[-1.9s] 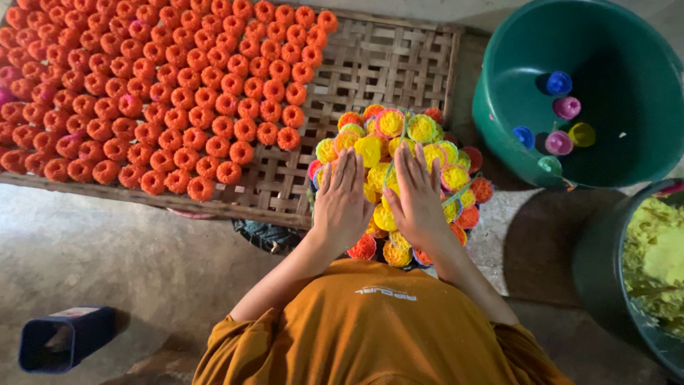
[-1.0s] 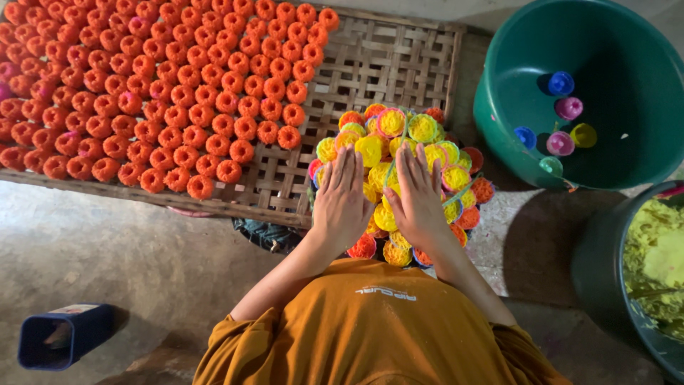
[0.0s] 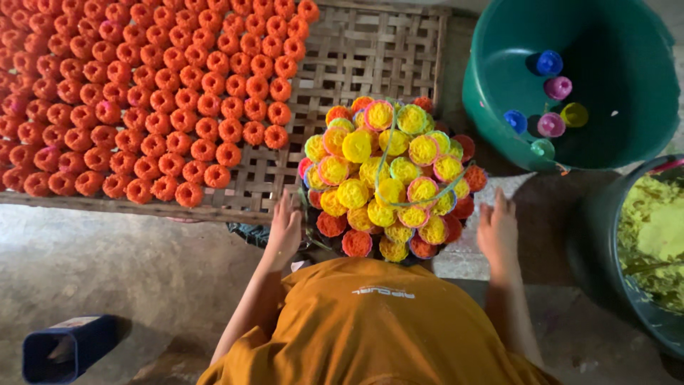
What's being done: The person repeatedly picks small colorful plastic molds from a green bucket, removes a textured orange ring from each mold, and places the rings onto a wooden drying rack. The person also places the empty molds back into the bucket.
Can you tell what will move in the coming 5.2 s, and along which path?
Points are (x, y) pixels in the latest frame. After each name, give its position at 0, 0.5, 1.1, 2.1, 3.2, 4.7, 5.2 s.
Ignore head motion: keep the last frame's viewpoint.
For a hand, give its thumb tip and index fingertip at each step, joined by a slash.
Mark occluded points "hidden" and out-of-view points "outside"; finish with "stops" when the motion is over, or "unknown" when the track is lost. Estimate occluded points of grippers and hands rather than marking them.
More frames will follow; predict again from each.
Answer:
round dark woven tray: (385, 201) (389, 198) (421, 142) outside outside hidden hidden
pile of filled colorful molds: (387, 176) (390, 168) (362, 113) (396, 79) stops
yellow plastic mold: hidden hidden hidden hidden hidden (314, 160) (271, 159)
pink plastic mold: hidden hidden hidden hidden hidden (291, 96) (317, 82)
left hand: (297, 212)/(287, 188) (305, 195)/(297, 182) (294, 139)/(285, 129) (342, 134)/(318, 123) (327, 136)/(294, 125) (310, 156)/(310, 142) (284, 172)/(274, 146)
right hand: (483, 204)/(499, 187) (457, 222)/(465, 204) (507, 140)/(506, 139) outside outside (330, 136)/(332, 120) (315, 91)/(325, 81)

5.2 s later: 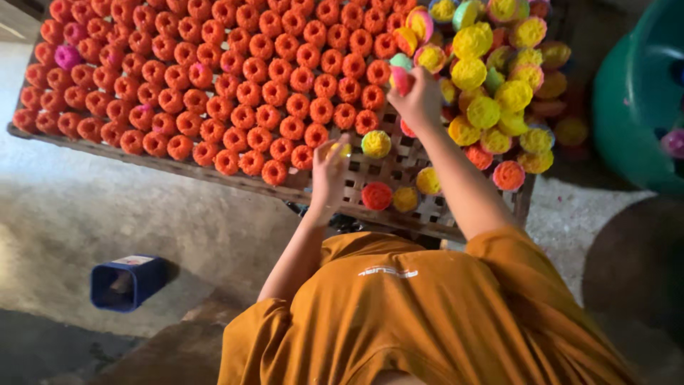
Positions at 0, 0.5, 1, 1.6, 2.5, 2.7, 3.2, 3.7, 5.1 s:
yellow plastic mold: (340, 152) (358, 164) (360, 175) (340, 157) (349, 171) (335, 164) (333, 160) (366, 184) (374, 188)
mint green plastic mold: (375, 143) (375, 143) (375, 143) (375, 143) (364, 170) (352, 161) (353, 154) (375, 186) (384, 189)
pink plastic mold: (400, 79) (419, 151) (441, 159) (442, 144) (439, 184) stops
pink plastic mold: (430, 181) (430, 181) (430, 181) (430, 181) (430, 181) (430, 181) (436, 212) (422, 204) (414, 197)
left hand: (351, 166)/(345, 139) (364, 181)/(367, 153) (364, 176)/(365, 148) (349, 172)/(341, 149) (361, 174)/(362, 159) (357, 175)/(352, 152) (353, 168)/(345, 136) (374, 186)/(384, 175) (391, 198)/(395, 178)
right hand: (393, 85)/(406, 76) (413, 173)/(428, 155) (426, 162)/(444, 149) (438, 166)/(457, 145) (366, 179)/(371, 170) (389, 175)/(398, 151) (433, 219)/(419, 195) (386, 211)/(397, 179) (397, 210)/(403, 197)

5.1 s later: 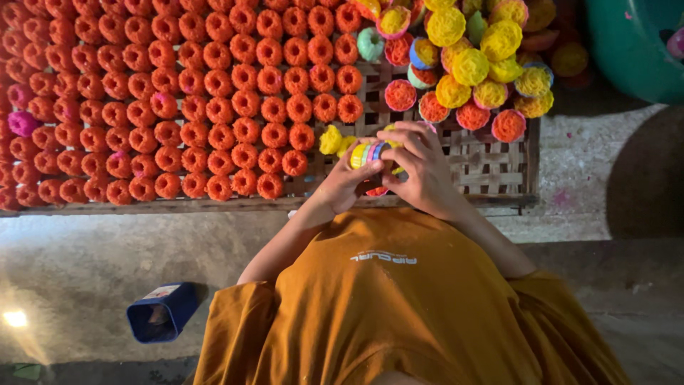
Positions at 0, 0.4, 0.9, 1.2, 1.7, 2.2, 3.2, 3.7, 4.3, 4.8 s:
yellow plastic mold: (358, 156) (340, 139) (347, 154) (348, 155) (362, 139) hidden hidden hidden hidden hidden
mint green plastic mold: (366, 154) (348, 137) (353, 154) (355, 153) (372, 139) hidden hidden hidden hidden hidden
pink plastic mold: (371, 153) (356, 136) (361, 152) (364, 151) (386, 139) hidden hidden hidden hidden hidden
blue plastic mold: (378, 152) (360, 136) (364, 152) (368, 150) (390, 139) hidden hidden hidden hidden hidden
pink plastic mold: (375, 190) (375, 190) (379, 158) (377, 150) (400, 139) hidden hidden hidden hidden hidden
yellow textured ring: (346, 147) (346, 147) (346, 147) (346, 147) (346, 147) (346, 147) (354, 140) (353, 128) stops
yellow textured ring: (330, 140) (330, 140) (330, 140) (330, 140) (330, 140) (330, 140) (334, 134) (329, 125) stops
orange textured ring: hidden hidden hidden hidden hidden (357, 132) (315, 153) (294, 164) (292, 192) (291, 182)
left hand: (377, 161)/(379, 141) (360, 148)/(341, 113) (356, 159)/(367, 144) (368, 161)/(367, 142) (396, 165)/(367, 102) (314, 129)/(311, 115) (335, 135)/(329, 119) (294, 120)/(292, 109) (267, 198)/(260, 185) (302, 192)/(287, 175)
right hand: (386, 173)/(388, 158) (390, 171)/(386, 149) (366, 195)/(372, 135) (379, 172)/(382, 156) (398, 152)/(401, 120) (640, 22)/(645, 23) (360, 137)/(363, 119) (380, 122)/(377, 116) (294, 183)/(296, 175) (398, 126)/(387, 114)

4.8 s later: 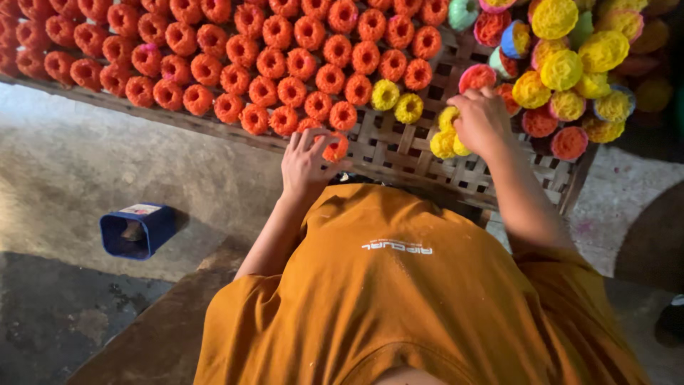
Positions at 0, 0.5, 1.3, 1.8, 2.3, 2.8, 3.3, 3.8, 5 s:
pink plastic mold: (477, 79) (477, 79) (477, 79) (477, 79) (477, 79) (477, 79) (477, 79) (450, 70) (440, 130)
yellow textured ring: (450, 119) (379, 134) (397, 126) (401, 118) stops
yellow textured ring: (442, 144) (442, 144) (442, 144) (465, 144) (421, 130) (374, 140) (371, 147) stops
yellow textured ring: (462, 144) (462, 144) (472, 143) (478, 141) (438, 139) (416, 124) (410, 129) (430, 128) (430, 128)
orange textured ring: hidden hidden (459, 66) (459, 66) (459, 66) (459, 66) (459, 66) (447, 70) (454, 127)
left hand: (347, 162)/(335, 140) (359, 128)/(359, 112) (376, 123)/(372, 112) (441, 157)/(460, 129) (406, 129)/(394, 116) (357, 136)/(355, 122) (366, 148)/(350, 140) (390, 119)/(386, 98) (412, 158)/(433, 143)
right hand: (457, 115)/(450, 100) (377, 129)/(381, 121) (452, 105)/(448, 94) (487, 147)/(483, 132) (441, 140)/(446, 120) (370, 146)/(376, 138) (410, 126)/(417, 118) (431, 93)/(443, 39) (447, 124)/(437, 119)

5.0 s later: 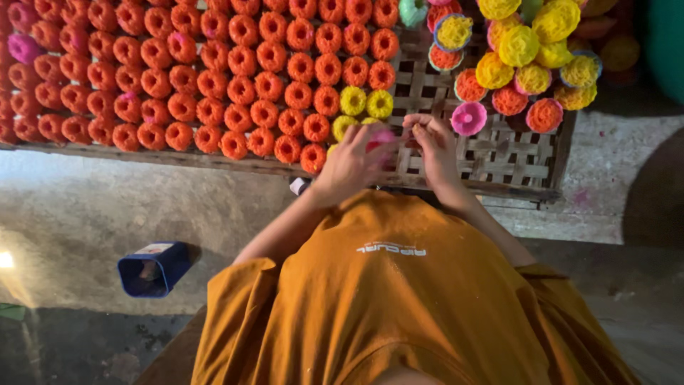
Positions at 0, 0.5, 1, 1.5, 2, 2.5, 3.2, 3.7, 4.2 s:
pile of filled colorful molds: (518, 51) (518, 51) (518, 51) (518, 51) (518, 51) (518, 51) (518, 51) (477, 78) (458, 97)
pink plastic mold: (469, 118) (469, 118) (469, 118) (458, 137) outside outside stops
pink plastic mold: (381, 143) (334, 123) (355, 134) (362, 142) outside outside stops
orange textured ring: (410, 133) (364, 148) (362, 162) (385, 201) stops
left hand: (384, 165)/(400, 148) (339, 135)/(328, 101) (321, 131)/(314, 108) (367, 158)/(367, 117) (426, 73)/(425, 25) outside outside outside outside
right hand: (417, 126)/(408, 122) (368, 153)/(378, 139) (370, 158)/(375, 153) (433, 145)/(451, 109) outside (576, 107)/(594, 37) (521, 159)/(554, 101) outside (631, 4)/outside

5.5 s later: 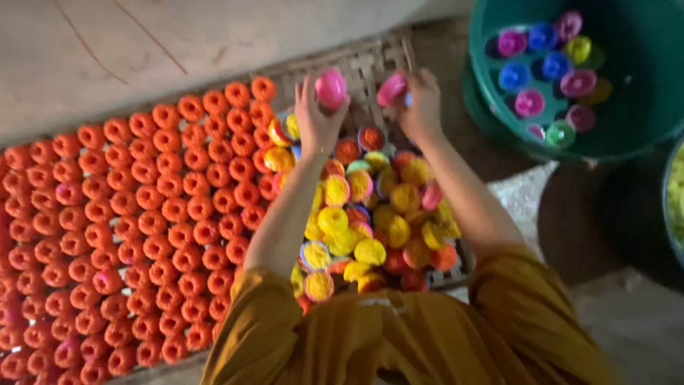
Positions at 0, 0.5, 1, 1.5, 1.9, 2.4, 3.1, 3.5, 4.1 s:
pink plastic mold: (330, 89) (337, 109) (462, 86) (508, 101) (508, 101) hidden hidden hidden hidden
pink plastic mold: (392, 90) (398, 96) (475, 76) (556, 98) stops
blue plastic mold: (408, 101) (408, 101) (408, 101) (407, 102) (403, 77) (532, 30) (539, 58) stops
blue plastic mold: (293, 125) (293, 125) (293, 125) (303, 119) (333, 104) (362, 101) (399, 83) (410, 56) (429, 49)
orange textured ring: hidden (391, 93) (332, 109) (332, 109) (332, 109) (332, 109) (332, 109) (332, 109) hidden
mold with orange filling: hidden hidden hidden hidden hidden (294, 127) (302, 132) (301, 111) (338, 97)
left hand: (351, 105)/(323, 76) (353, 110)/(333, 82) (395, 142)/(375, 84) (318, 130)/(301, 98) (351, 119)/(331, 91) (382, 121)/(358, 76) (312, 138)/(301, 104) (316, 124)/(298, 96) (351, 107)/(331, 77)
right hand: (394, 107)/(398, 97) (394, 106)/(402, 91) (491, 71)/(469, 64) (396, 105)/(400, 95) (392, 100)/(406, 89) (472, 60)/(507, 47) (381, 99)/(405, 82) (395, 90)/(415, 72) (404, 74)/(425, 61)

